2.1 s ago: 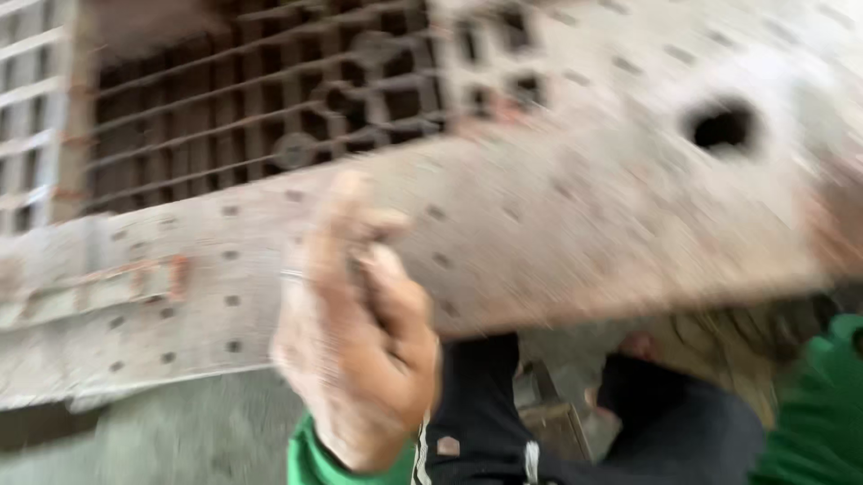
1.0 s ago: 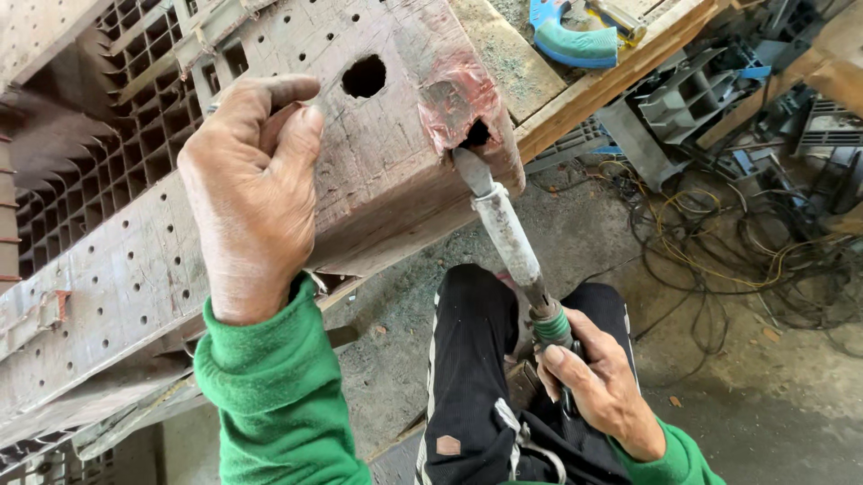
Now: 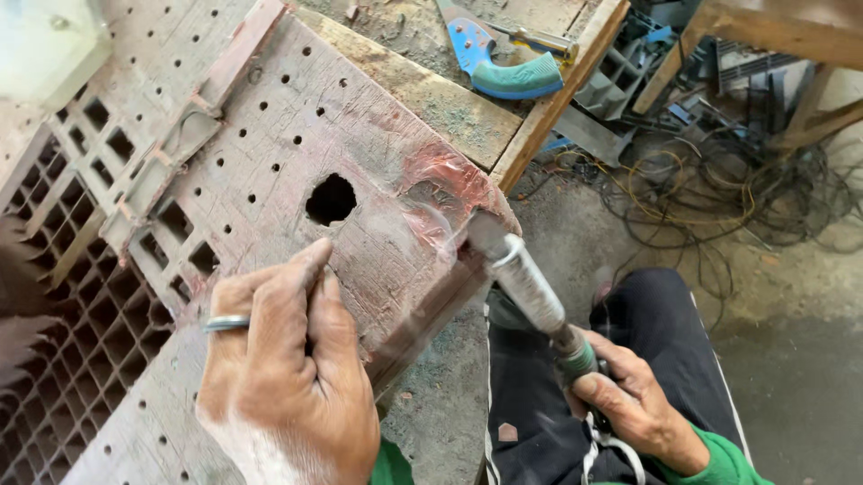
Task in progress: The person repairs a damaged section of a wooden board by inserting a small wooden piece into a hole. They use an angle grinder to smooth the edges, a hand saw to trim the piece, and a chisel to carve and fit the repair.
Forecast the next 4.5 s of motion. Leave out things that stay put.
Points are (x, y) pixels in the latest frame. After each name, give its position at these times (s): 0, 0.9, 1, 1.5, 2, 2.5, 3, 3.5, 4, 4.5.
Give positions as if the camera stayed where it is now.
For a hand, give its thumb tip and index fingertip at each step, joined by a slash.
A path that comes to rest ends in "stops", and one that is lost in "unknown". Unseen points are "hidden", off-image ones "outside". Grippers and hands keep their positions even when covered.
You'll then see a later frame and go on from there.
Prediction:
soldering iron with green grip: (553, 321) (560, 291) (565, 292) (595, 304) (582, 308) (594, 282) (590, 273) (597, 264) (582, 260) (574, 288)
small reddish-brown square patch piece: hidden hidden hidden hidden hidden hidden hidden (418, 74) (459, 84) (503, 104)
left hand: (321, 282)/(314, 245) (347, 263)/(350, 212) (349, 257)/(355, 218) (342, 251)/(348, 209) (342, 240)/(347, 204) (327, 235)/(330, 188) (442, 123)/(455, 62) (380, 102)/(399, 77) (430, 116)/(447, 90) (462, 116)/(492, 97)
right hand: (580, 382)/(553, 334) (569, 361)/(574, 308) (583, 368)/(568, 323) (650, 399)/(648, 329) (611, 400)/(617, 321) (652, 383)/(640, 297) (647, 361)/(668, 280) (654, 346)/(668, 276) (643, 344)/(651, 273) (620, 372)/(631, 290)

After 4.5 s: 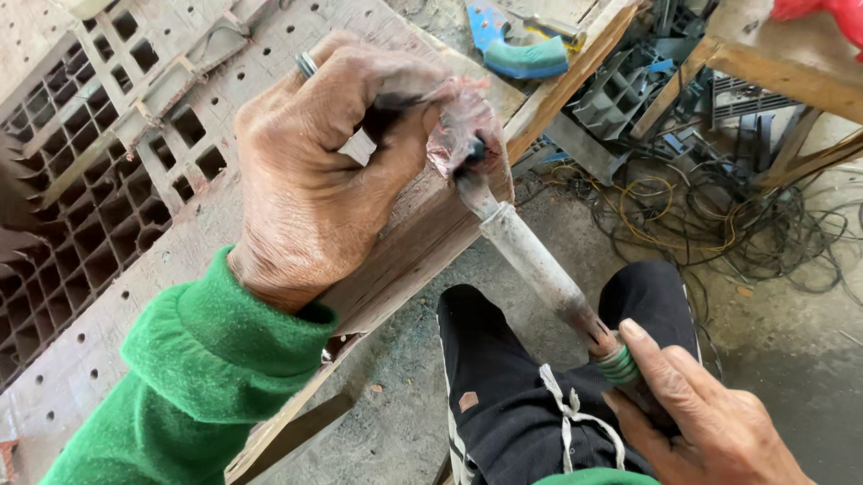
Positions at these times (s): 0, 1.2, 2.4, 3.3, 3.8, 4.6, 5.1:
soldering iron with green grip: (574, 310) (539, 314) (549, 321) (602, 280) (607, 279) (602, 272) (591, 291)
small reddish-brown square patch piece: (452, 92) (453, 72) (434, 100) (440, 99) (433, 102) (434, 91) (441, 117)
left hand: (418, 103)/(437, 82) (423, 83)/(436, 79) (396, 120)/(405, 103) (394, 117)/(414, 108) (411, 110)/(420, 102) (389, 117)/(409, 87) (424, 129)/(420, 105)
right hand: (619, 408)/(633, 316) (561, 462)/(561, 354) (614, 401)/(578, 351) (652, 371)/(661, 314) (659, 378)/(658, 304) (659, 369)/(657, 299) (680, 422)/(666, 336)

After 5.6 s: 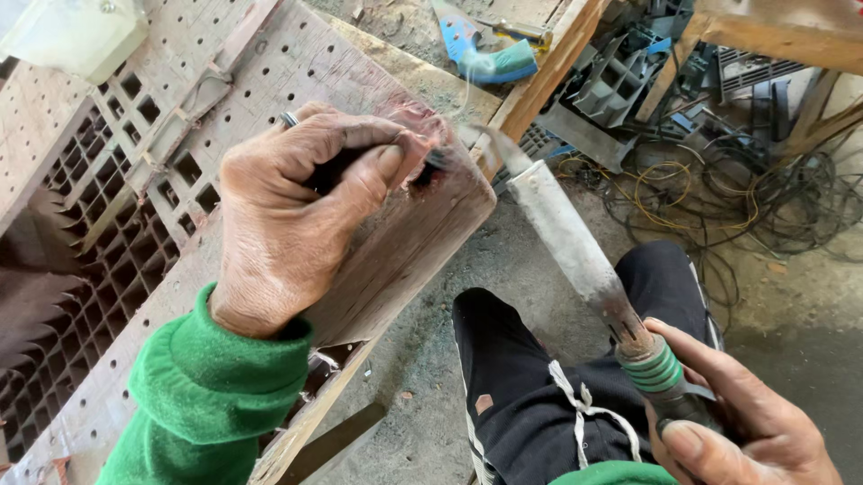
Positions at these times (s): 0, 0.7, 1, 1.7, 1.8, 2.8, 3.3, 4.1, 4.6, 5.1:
soldering iron with green grip: (611, 300) (553, 286) (552, 284) (551, 286) (550, 285) (557, 292) (548, 285) (555, 296) (564, 298) (583, 308)
small reddish-brown square patch piece: (411, 145) (431, 152) (430, 151) (433, 157) (435, 156) (425, 148) (421, 142) (431, 147) (438, 154) (397, 132)
left hand: (397, 154)/(408, 139) (419, 166)/(423, 146) (417, 161)/(424, 145) (419, 172)/(397, 155) (421, 173)/(398, 157) (411, 161)/(384, 154) (402, 155)/(379, 146) (413, 160)/(394, 155) (415, 163)/(399, 156) (381, 146)/(390, 129)
right hand: (674, 423)/(667, 342) (601, 411)/(607, 320) (599, 411)/(605, 320) (602, 416)/(604, 322) (602, 415)/(605, 323) (603, 415)/(611, 325) (599, 409)/(605, 319) (597, 413)/(610, 326) (609, 419)/(620, 334) (620, 428)/(639, 342)

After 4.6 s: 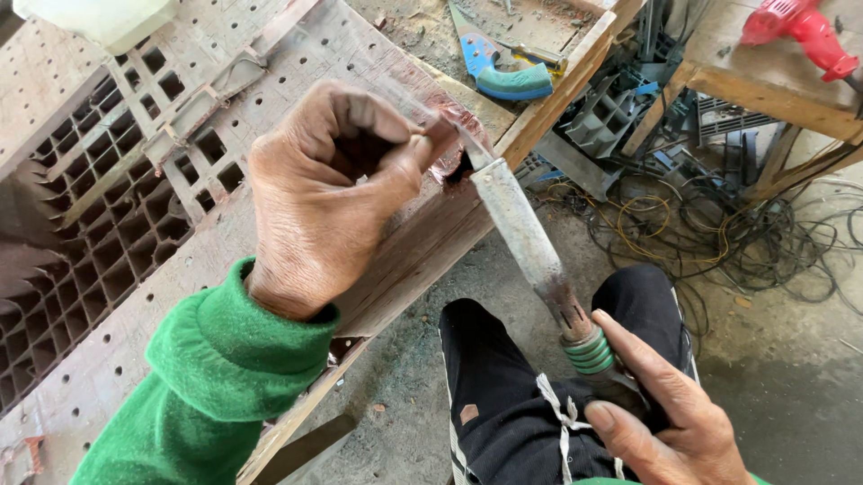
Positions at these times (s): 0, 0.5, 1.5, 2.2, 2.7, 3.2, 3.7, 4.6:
soldering iron with green grip: (556, 291) (574, 302) (541, 294) (532, 294) (532, 289) (532, 294) (544, 293) (579, 293)
small reddish-brown square patch piece: (440, 135) (400, 112) (407, 130) (404, 126) (404, 129) stops
left hand: (417, 143)/(401, 134) (383, 125)/(392, 110) (387, 136)/(391, 129) (382, 129)/(383, 120) (385, 135)/(386, 134) (386, 141)/(387, 143) (385, 144)/(380, 149) (384, 141)/(385, 123)
right hand: (597, 410)/(609, 327) (607, 420)/(627, 336) (578, 400)/(593, 324) (579, 392)/(593, 327) (576, 388)/(592, 324) (579, 388)/(601, 326) (586, 385)/(606, 321) (625, 404)/(619, 327)

